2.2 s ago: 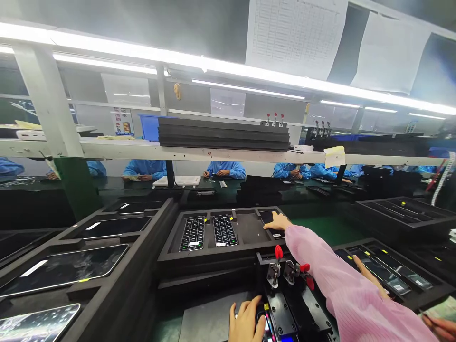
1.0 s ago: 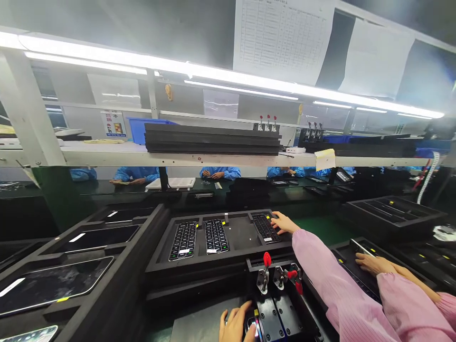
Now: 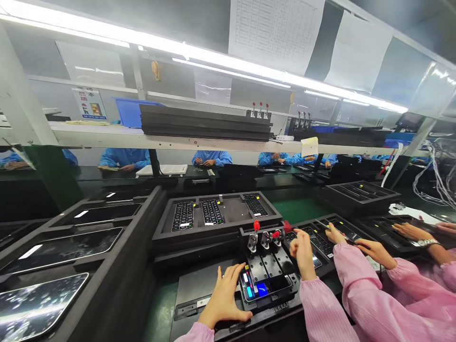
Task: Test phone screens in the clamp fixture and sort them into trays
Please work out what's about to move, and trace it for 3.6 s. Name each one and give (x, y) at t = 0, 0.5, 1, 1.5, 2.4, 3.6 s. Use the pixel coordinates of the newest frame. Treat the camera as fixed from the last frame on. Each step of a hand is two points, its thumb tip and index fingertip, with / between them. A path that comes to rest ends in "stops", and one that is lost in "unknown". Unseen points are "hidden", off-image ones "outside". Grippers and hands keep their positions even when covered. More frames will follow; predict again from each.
smartphone with yellow tab: (264, 286) (198, 302) (197, 303) (198, 303) (194, 304) (231, 207)
black sliding phone holder: (265, 292) (200, 309) (199, 309) (200, 310) (202, 302) (202, 302)
left hand: (249, 319)/(247, 264) (175, 310)/(165, 282) (148, 318)/(150, 301) (149, 321)/(152, 302) (150, 324)/(153, 304) unknown
right hand: (296, 234)/(291, 233) (251, 310)/(242, 310) (225, 283)/(219, 284) (223, 293)/(209, 275) (189, 340)/(173, 285) (223, 199)/(230, 195)

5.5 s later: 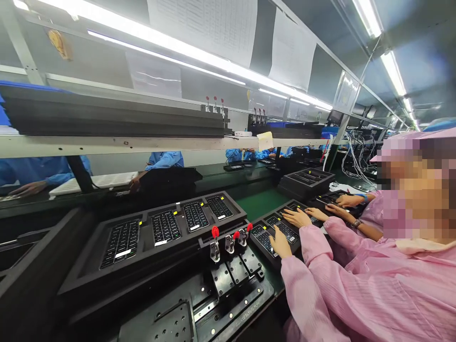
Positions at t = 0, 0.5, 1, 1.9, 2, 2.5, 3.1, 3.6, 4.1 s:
smartphone with yellow tab: (268, 243) (246, 252) (206, 268) outside outside (164, 341) (197, 316) stops
black sliding phone holder: (160, 332) (160, 332) (160, 332) (160, 332) (160, 332) outside (197, 326) (203, 324) (202, 326)

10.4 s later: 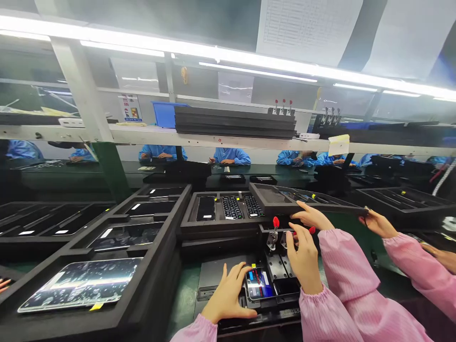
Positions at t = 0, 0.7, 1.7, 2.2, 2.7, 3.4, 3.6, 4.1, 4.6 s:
black foam tray: (308, 200) (308, 200) (308, 200) (261, 201) (244, 204) stops
red-handled toggle clamp lever: (294, 234) (297, 254) (288, 250) stops
left hand: (254, 321)/(252, 269) (253, 320)/(251, 268) (254, 316)/(247, 263) (229, 218)/(233, 210) (210, 222)/(214, 212) (239, 219)/(232, 198) (239, 225)/(236, 203) (236, 216)/(236, 204) (249, 268)/(244, 237)
right hand: (290, 234)/(289, 225) (291, 268)/(299, 253) (304, 269)/(303, 261) (315, 214)/(308, 220) unknown

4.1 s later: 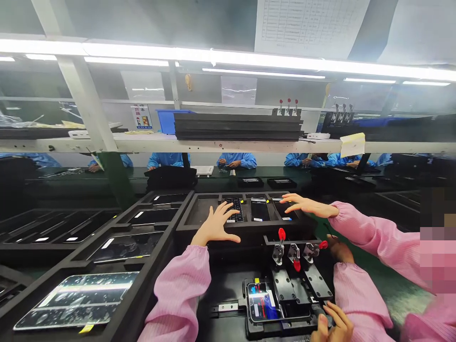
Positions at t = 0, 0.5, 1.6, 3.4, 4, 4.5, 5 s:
smartphone with yellow tab: (268, 301) (268, 301) (295, 308) (288, 303) (288, 303) (292, 306) (276, 304)
black sliding phone holder: (270, 309) (270, 309) (296, 316) (289, 310) (289, 310) (294, 313) (277, 312)
red-handled toggle clamp lever: (323, 244) (323, 244) (324, 259) (313, 264) (313, 264) (314, 263) (327, 255)
left hand: (238, 227)/(238, 213) (251, 288)/(246, 251) outside/(271, 287) (226, 207)/(228, 206) (231, 233)/(235, 226) outside/(267, 281) (256, 341)/(256, 281)
right hand: (305, 210)/(288, 214) (295, 252)/(287, 249) (327, 267)/(323, 260) unknown

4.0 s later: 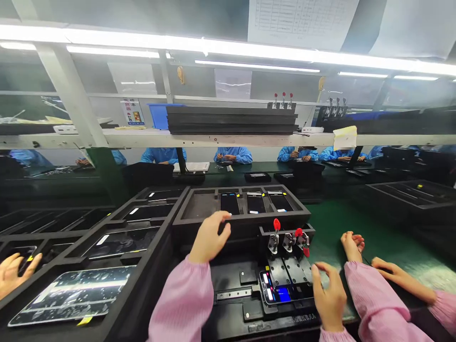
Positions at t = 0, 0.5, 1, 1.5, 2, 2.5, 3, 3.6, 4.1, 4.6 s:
smartphone with yellow tab: (284, 290) (287, 291) (271, 290) (222, 296) (227, 295) (216, 297) (207, 299) (196, 201) (200, 207) (200, 207)
smartphone with yellow tab: (229, 203) (229, 203) (229, 203) (229, 203) (229, 203) (229, 203) (229, 203) (229, 203) (226, 203) (219, 196)
black sliding phone holder: (285, 296) (288, 298) (273, 298) (223, 303) (214, 303) stops
red-handled toggle clamp lever: (306, 252) (307, 251) (319, 242) stops
left hand: (227, 225)/(231, 218) (272, 327)/(263, 270) (253, 325)/(252, 270) (199, 308)/(190, 280) (189, 302)/(187, 283) (175, 309)/(177, 287) (172, 312)/(176, 289) (183, 307)/(179, 285) (186, 307)/(181, 285) (178, 306)/(178, 286)
right hand: (326, 248)/(333, 249) (302, 249)/(309, 253) (320, 261)/(329, 253) (240, 286)/(237, 283) (255, 287)/(248, 263) (244, 290)/(236, 263) (204, 324)/(191, 276) (185, 189)/(204, 178) (204, 194)/(220, 180) (212, 194)/(230, 180)

